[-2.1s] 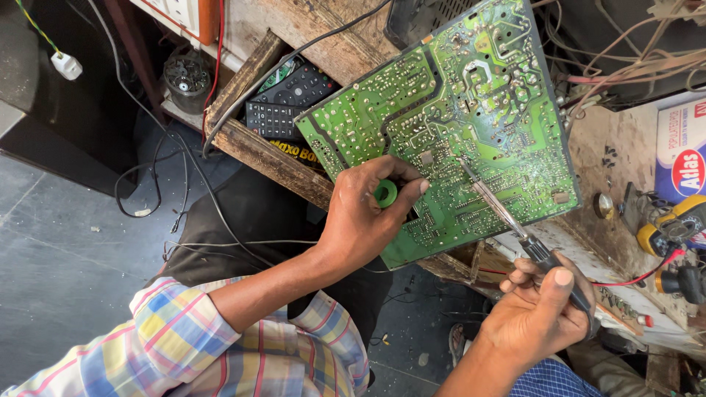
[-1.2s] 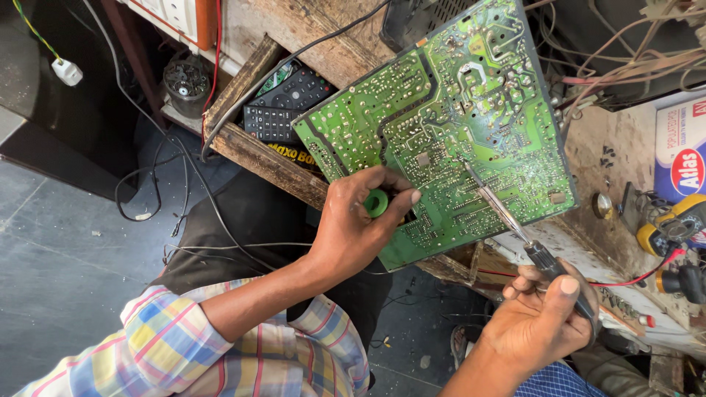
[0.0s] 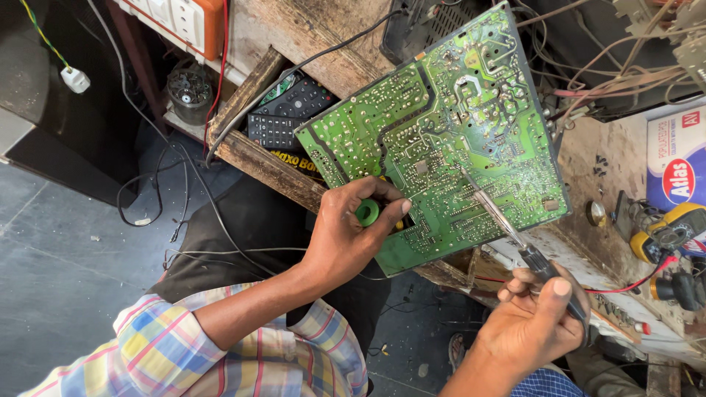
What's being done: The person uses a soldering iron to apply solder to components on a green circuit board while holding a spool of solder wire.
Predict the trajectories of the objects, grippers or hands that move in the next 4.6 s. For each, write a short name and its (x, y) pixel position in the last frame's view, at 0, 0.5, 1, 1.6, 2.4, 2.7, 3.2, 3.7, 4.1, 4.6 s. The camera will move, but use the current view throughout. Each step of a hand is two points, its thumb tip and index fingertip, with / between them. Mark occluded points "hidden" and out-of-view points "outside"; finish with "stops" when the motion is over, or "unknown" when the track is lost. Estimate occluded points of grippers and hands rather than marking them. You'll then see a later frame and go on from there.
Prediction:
soldering iron with black handle: (526, 250) (547, 267) (544, 283) (572, 242) (558, 193) (559, 189) (563, 185) (566, 181) (549, 203) (538, 217)
green spool of solder wire: (366, 213) (368, 231) (371, 241) (380, 196) (380, 190) stops
left hand: (406, 206)/(399, 207) (405, 223)/(398, 224) (409, 235)/(406, 233) (420, 184)/(409, 182) (412, 180)/(405, 177) stops
right hand: (565, 282)/(542, 268) (587, 305)/(560, 289) (578, 321)/(548, 313) (638, 274)/(595, 266) (630, 203)/(589, 217) (625, 198)/(595, 212) (626, 192)/(609, 204) (631, 195)/(621, 199) (597, 241)/(602, 232) (574, 256)/(590, 247)

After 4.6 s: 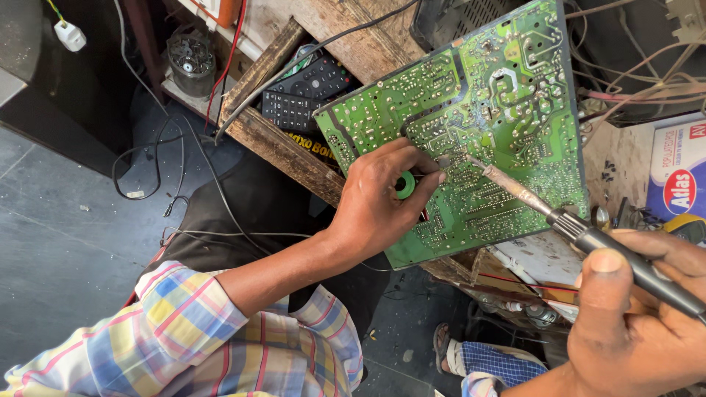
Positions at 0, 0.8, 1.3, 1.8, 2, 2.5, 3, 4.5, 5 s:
soldering iron with black handle: (566, 224) (593, 229) (586, 215) (573, 215) (564, 218) (557, 229) (558, 232) (570, 222) (569, 225)
right hand: (604, 267)/(616, 258) (657, 272)/(626, 271) (677, 247)/(617, 255) (654, 249)/(615, 255) (639, 254)/(600, 266) (640, 260)/(572, 283) (645, 259)/(573, 291) (648, 252)/(615, 254) (646, 259)/(608, 262)

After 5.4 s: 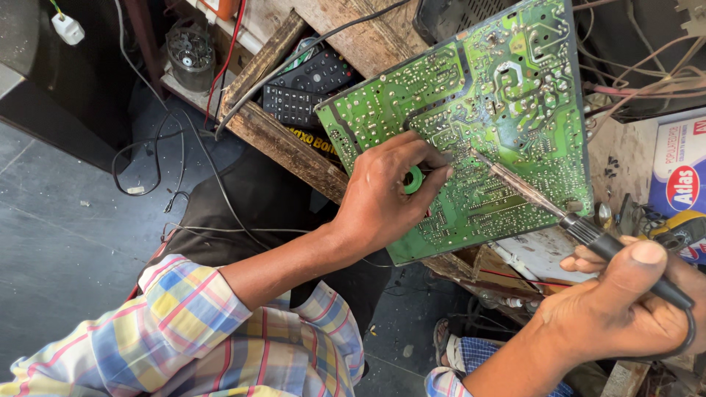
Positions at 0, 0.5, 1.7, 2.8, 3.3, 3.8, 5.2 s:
soldering iron with black handle: (570, 222) (568, 223) (565, 224) (563, 223) (570, 227) (565, 222) (534, 289)
green spool of solder wire: (411, 180) (412, 178) (388, 196) (387, 196) (383, 195) (383, 196) (439, 297)
left hand: (445, 171)/(440, 168) (445, 171)/(440, 168) (425, 190)/(420, 186) (425, 191)/(419, 187) (422, 189)/(416, 185) (422, 191)/(414, 188) (484, 325)/(483, 320)
right hand: (647, 261)/(598, 256) (644, 262)/(595, 259) (645, 258)/(590, 262) (644, 256)/(593, 263) (651, 262)/(590, 269) (647, 258)/(589, 263) (527, 334)/(547, 328)

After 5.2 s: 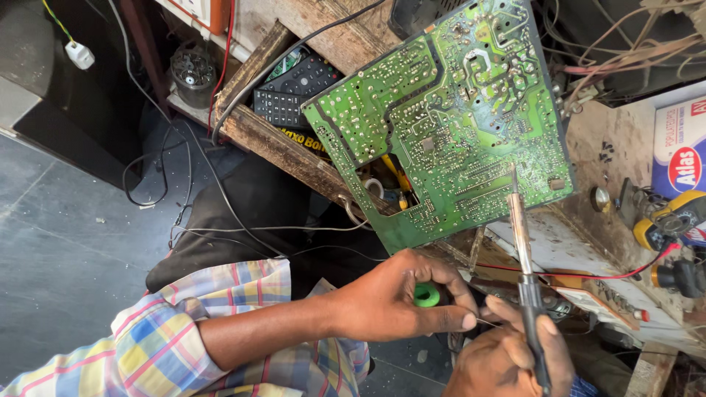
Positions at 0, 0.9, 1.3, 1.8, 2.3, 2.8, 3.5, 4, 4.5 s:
soldering iron with black handle: (528, 282) (530, 294) (519, 293) (509, 273) (506, 263) (500, 261) (502, 263) (507, 264) (502, 262)
green spool of solder wire: (425, 294) (434, 262) (395, 199) (401, 200) stops
left hand: (469, 322)/(470, 316) (469, 280)/(464, 271) (435, 200)/(429, 196) (437, 197)/(434, 190) stops
right hand: (522, 328)/(542, 322) (522, 323)/(543, 306) (533, 328)/(535, 309) (533, 308)/(528, 299) (528, 297)/(527, 287) (521, 292)/(526, 283) (516, 293)/(528, 285) stops

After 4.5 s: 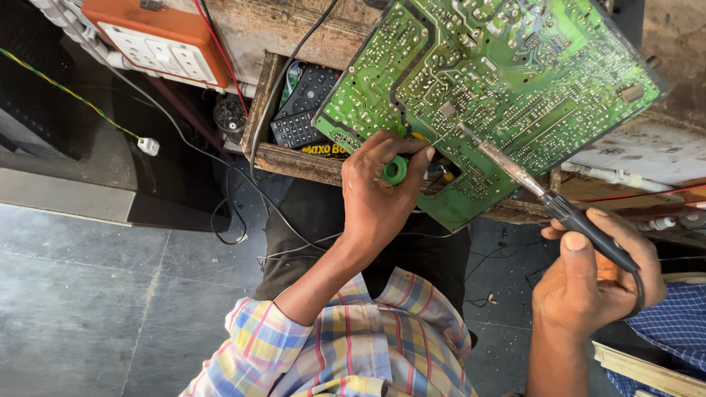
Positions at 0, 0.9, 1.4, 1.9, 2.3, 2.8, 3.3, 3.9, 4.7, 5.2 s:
soldering iron with black handle: (548, 198) (548, 199) (552, 202) (556, 199) (549, 199) (556, 201) (541, 210) (535, 212) (518, 217) (518, 218)
green spool of solder wire: (394, 170) (393, 168) (396, 170) (399, 170) (399, 169) (398, 168) (407, 166) (408, 164) (403, 164) (397, 165)
right hand: (573, 236)/(591, 221) (574, 236)/(594, 223) (578, 237)/(596, 224) (582, 236)/(602, 223) (579, 234)/(597, 221) (583, 237)/(603, 224) (562, 245)/(587, 232) (553, 247)/(575, 235) (528, 251)/(551, 241) (529, 250)/(550, 241)

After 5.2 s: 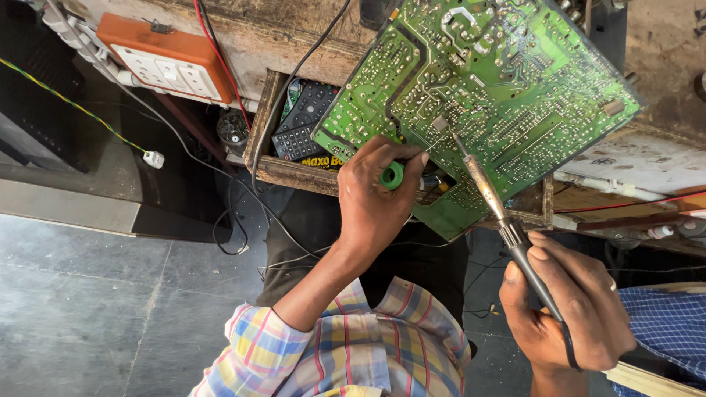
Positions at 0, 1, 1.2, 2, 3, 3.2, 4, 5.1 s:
soldering iron with black handle: (507, 226) (508, 226) (508, 227) (510, 227) (542, 231) (598, 232) (595, 225) (619, 228)
green spool of solder wire: (390, 175) (385, 177) (385, 177) (385, 178) (380, 184) (382, 188) (384, 203) (383, 199)
left hand: (422, 156)/(418, 152) (418, 159)/(414, 155) (418, 159)/(414, 155) (418, 160)/(414, 153) (415, 165)/(411, 160) (417, 171)/(413, 167) (427, 189)/(421, 188) (423, 189)/(419, 187)
right hand: (518, 257)/(538, 248) (517, 260)/(537, 251) (519, 260)/(538, 251) (521, 257)/(541, 248) (556, 272)/(584, 260) (646, 281)/(646, 270) (645, 243)/(619, 243) (643, 272)/(660, 254)

